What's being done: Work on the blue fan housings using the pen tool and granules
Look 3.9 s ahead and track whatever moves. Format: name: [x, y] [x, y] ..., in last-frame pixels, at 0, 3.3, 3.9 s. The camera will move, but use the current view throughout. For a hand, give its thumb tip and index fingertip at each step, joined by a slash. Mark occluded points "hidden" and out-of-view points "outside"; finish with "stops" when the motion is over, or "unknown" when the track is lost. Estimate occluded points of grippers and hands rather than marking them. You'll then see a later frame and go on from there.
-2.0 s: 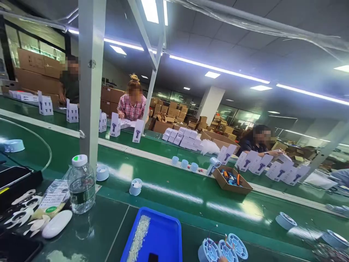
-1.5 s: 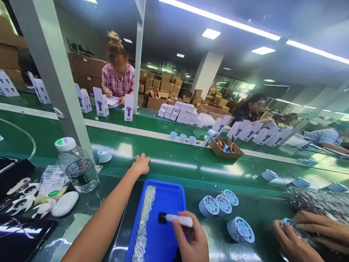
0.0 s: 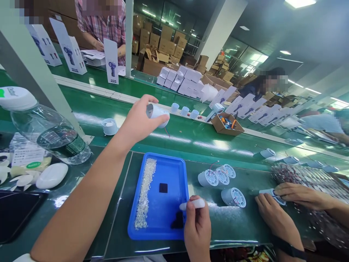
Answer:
white pen tool: [192, 205] hidden [191, 213]
light blue fan housing: [158, 114] [213, 197] [238, 206]
light blue fan housing: [110, 127] [110, 127] [151, 131]
left hand: [167, 116]/[158, 105] [224, 212]/[223, 209] [150, 133]/[148, 126]
right hand: [190, 202]/[188, 201] [286, 202]/[280, 196] [190, 211]/[189, 207]

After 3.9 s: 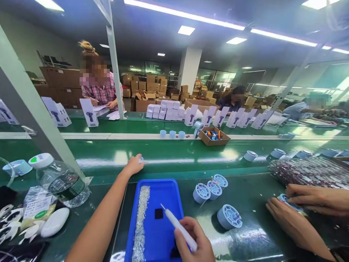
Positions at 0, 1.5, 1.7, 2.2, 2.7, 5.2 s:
white pen tool: [180, 229] [189, 220] [188, 219] [177, 211] [198, 199] hidden
light blue fan housing: [140, 160] [131, 157] [133, 157] [126, 157] [130, 158] hidden
left hand: [143, 162]/[142, 156] [153, 146]/[148, 146] [154, 146]/[149, 145] [149, 141]/[150, 143] [162, 147]/[164, 152] unknown
right hand: [178, 226]/[179, 224] [186, 217]/[186, 219] [185, 217]/[185, 220] [174, 208]/[173, 206] [197, 199]/[197, 193] [266, 181]/[248, 184]

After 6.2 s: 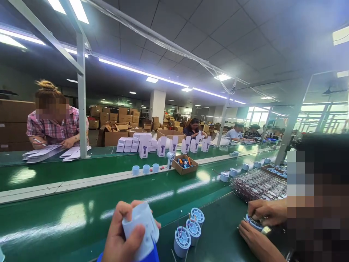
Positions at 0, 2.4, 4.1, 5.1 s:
light blue fan housing: hidden outside [203, 261] [203, 261]
right hand: [242, 233]/[240, 235] outside/[212, 257] outside outside

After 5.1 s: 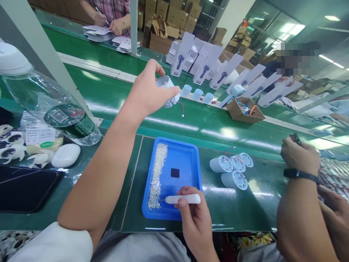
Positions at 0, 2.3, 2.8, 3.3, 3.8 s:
white pen tool: [183, 199] [203, 181] [202, 180] [186, 173] [281, 155]
light blue fan housing: [168, 91] hidden hidden [181, 86] [220, 98]
right hand: [183, 199]/[182, 193] [204, 178]/[203, 176] [202, 178]/[202, 175] [187, 174]/[190, 171] [288, 152]/[284, 154]

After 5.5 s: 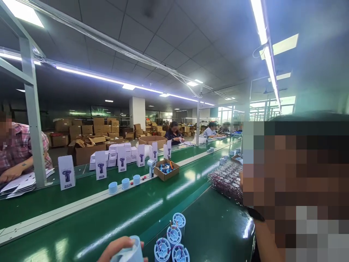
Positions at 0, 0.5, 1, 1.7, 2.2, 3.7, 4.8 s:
right hand: [202, 192]/[195, 198] [237, 183]/[219, 178] [226, 200]/[215, 191] outside outside outside outside/[192, 253]

